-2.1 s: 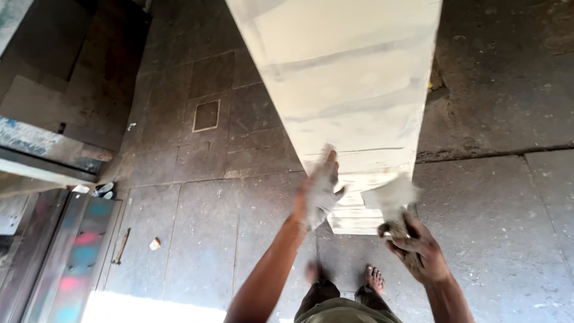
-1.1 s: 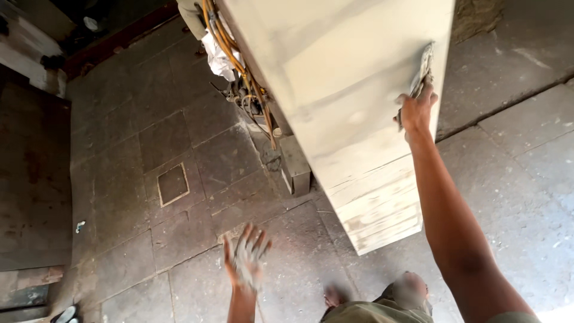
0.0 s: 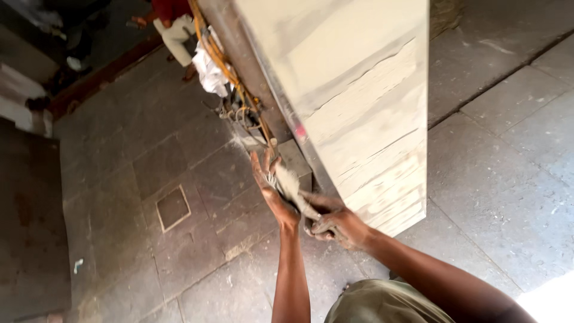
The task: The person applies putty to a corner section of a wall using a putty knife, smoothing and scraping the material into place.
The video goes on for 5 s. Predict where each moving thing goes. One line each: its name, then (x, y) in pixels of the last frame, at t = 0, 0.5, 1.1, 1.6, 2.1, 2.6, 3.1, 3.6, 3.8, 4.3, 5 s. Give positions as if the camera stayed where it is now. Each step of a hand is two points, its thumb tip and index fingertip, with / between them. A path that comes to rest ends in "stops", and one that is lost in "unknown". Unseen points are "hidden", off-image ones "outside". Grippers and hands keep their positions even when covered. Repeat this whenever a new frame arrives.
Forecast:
putty knife: (296, 194) (407, 112) (380, 85) (259, 199) (293, 231) (336, 214) (388, 210) (395, 83) (346, 103) (249, 181) (414, 92)
left hand: (263, 193)/(253, 157) (249, 207)/(271, 162) (232, 264)/(251, 226) (195, 255)/(212, 228) (225, 214)/(226, 182) (252, 195)/(270, 167) (317, 164)/(333, 167) (257, 228)/(275, 216) (237, 247)/(258, 233) (211, 200)/(201, 183) (206, 200)/(240, 156)
right hand: (318, 228)/(295, 194) (413, 127)/(405, 123) (379, 113)/(384, 88) (268, 204)/(261, 192) (321, 255)/(295, 232) (355, 234)/(331, 203) (409, 215)/(390, 212) (378, 112)/(401, 85) (326, 136)/(353, 107) (260, 193)/(253, 170) (414, 101)/(408, 101)

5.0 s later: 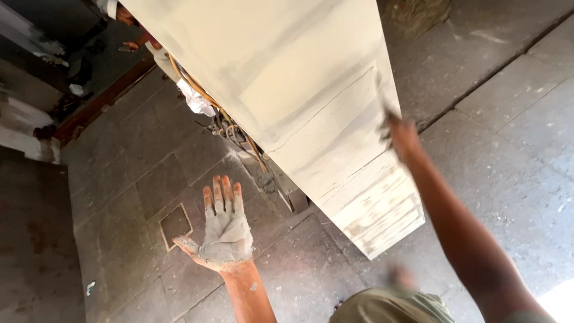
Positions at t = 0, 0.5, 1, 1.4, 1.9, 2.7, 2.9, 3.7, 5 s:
putty knife: (385, 106) (350, 101) (232, 201) (235, 294) (257, 258) (370, 259) (427, 196) (341, 186) (329, 166)
left hand: (171, 239)/(208, 188) (166, 297)/(201, 251) (151, 281)/(184, 244) (179, 247)/(211, 222) (195, 268)/(195, 215) (303, 203)/(324, 205) (302, 225)/(315, 224) outside (288, 280)/(298, 251)
right hand: (385, 116)/(381, 115) (350, 127)/(357, 104) (240, 212)/(238, 195) (259, 296)/(235, 280) (273, 283)/(257, 256) (396, 268)/(375, 250) (429, 211)/(426, 196) (330, 206)/(347, 182) (361, 180)/(329, 178)

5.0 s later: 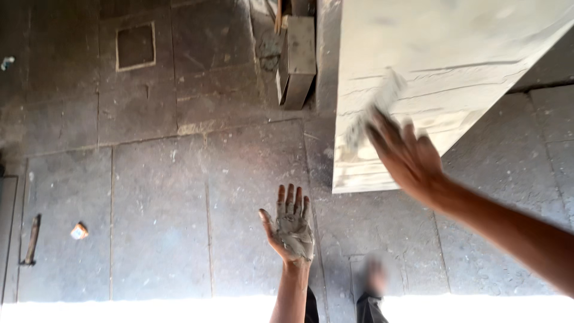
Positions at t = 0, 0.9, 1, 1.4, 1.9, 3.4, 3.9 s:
putty knife: (377, 109) (518, 118) (493, 175) (420, 277) (351, 249) (408, 130) (333, 126)
left hand: (258, 215)/(282, 186) (346, 200)/(345, 180) (387, 205)/(373, 180) (407, 196)/(406, 187) (317, 228)/(321, 169) (248, 227)/(264, 229) (214, 230)/(231, 226)
right hand: (402, 149)/(367, 125) (521, 142)/(509, 111) (500, 186)/(486, 165) (445, 304)/(421, 282) (366, 286)/(360, 249) (379, 147)/(416, 127) (306, 134)/(336, 121)

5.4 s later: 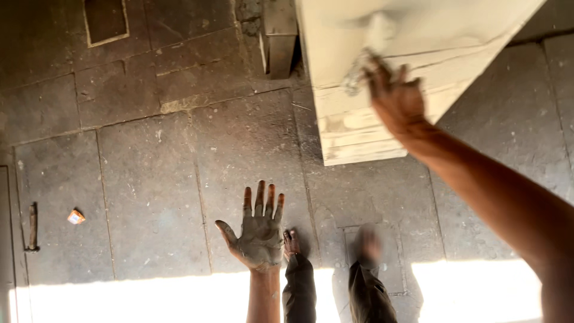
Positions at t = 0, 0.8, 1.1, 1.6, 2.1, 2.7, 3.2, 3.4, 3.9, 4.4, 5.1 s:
putty knife: (370, 56) (436, 231) (419, 263) (311, 252) outside (445, 211) (396, 246) (439, 199) (456, 100) (326, 112) (266, 215)
left hand: (215, 225)/(248, 188) (409, 233)/(433, 196) (382, 198)/(367, 161) (233, 251)/(262, 174) (257, 246)/(293, 213) (413, 216)/(386, 187) (398, 175)/(380, 166) (325, 166)/(315, 159) (220, 231)/(228, 232) (159, 261)/(178, 256) (239, 193)/(233, 154)
right hand: (391, 87)/(371, 67) (455, 248)/(433, 225) (449, 291)/(420, 261) (331, 290)/(323, 252) outside (464, 219)/(439, 208) (419, 271)/(409, 258) (435, 214)/(429, 195) (425, 117)/(461, 94) (298, 123)/(332, 109) (262, 249)/(258, 230)

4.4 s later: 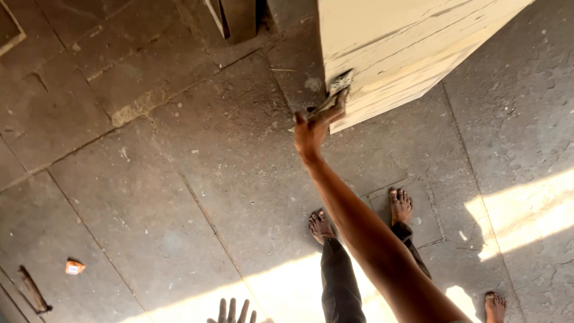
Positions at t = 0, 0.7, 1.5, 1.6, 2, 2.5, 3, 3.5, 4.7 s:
putty knife: (334, 92) (313, 275) outside outside (261, 121) outside (398, 301) (448, 271) (434, 248)
left hand: (208, 315)/(224, 295) (279, 296)/(244, 224) (258, 301)/(276, 249) (248, 308)/(268, 258) outside/(209, 270) (229, 286)/(268, 223) outside/(319, 246) (321, 320)/(350, 219) (445, 220)/(421, 197)
right hand: (301, 115)/(343, 88) (325, 320)/(311, 297) (559, 32)/outside (506, 59)/outside (274, 163)/(268, 137) outside/(305, 322) outside (460, 294)/(440, 263) (457, 270)/(433, 238)

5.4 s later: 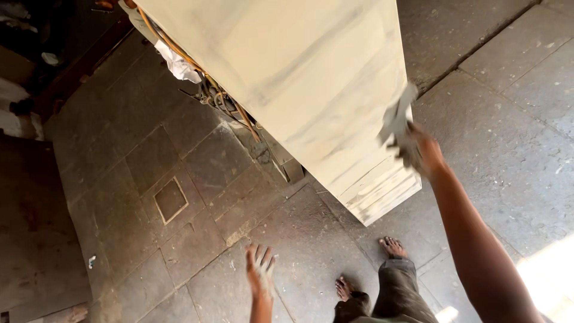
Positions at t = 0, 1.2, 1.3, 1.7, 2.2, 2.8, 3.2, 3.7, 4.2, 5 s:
putty knife: (400, 124) (246, 189) (227, 217) (260, 248) (406, 107) (360, 122) (259, 188) (247, 285) (267, 256) (386, 155)
left hand: (247, 250)/(253, 244) (193, 314)/(196, 302) (184, 291)/(182, 274) (217, 251)/(213, 202) (202, 271)/(226, 221) (205, 289)/(226, 257) (163, 306)/(186, 271) (187, 261)/(199, 242) (187, 288)/(191, 225) (252, 200)/(270, 196)
right hand: (406, 126)/(395, 124) (250, 211)/(258, 185) (236, 240)/(236, 214) (277, 273)/(271, 260) (404, 122)/(403, 112) (358, 145)/(364, 122) (266, 200)/(263, 191) (269, 298)/(246, 277) (288, 285)/(271, 259) (392, 170)/(379, 158)

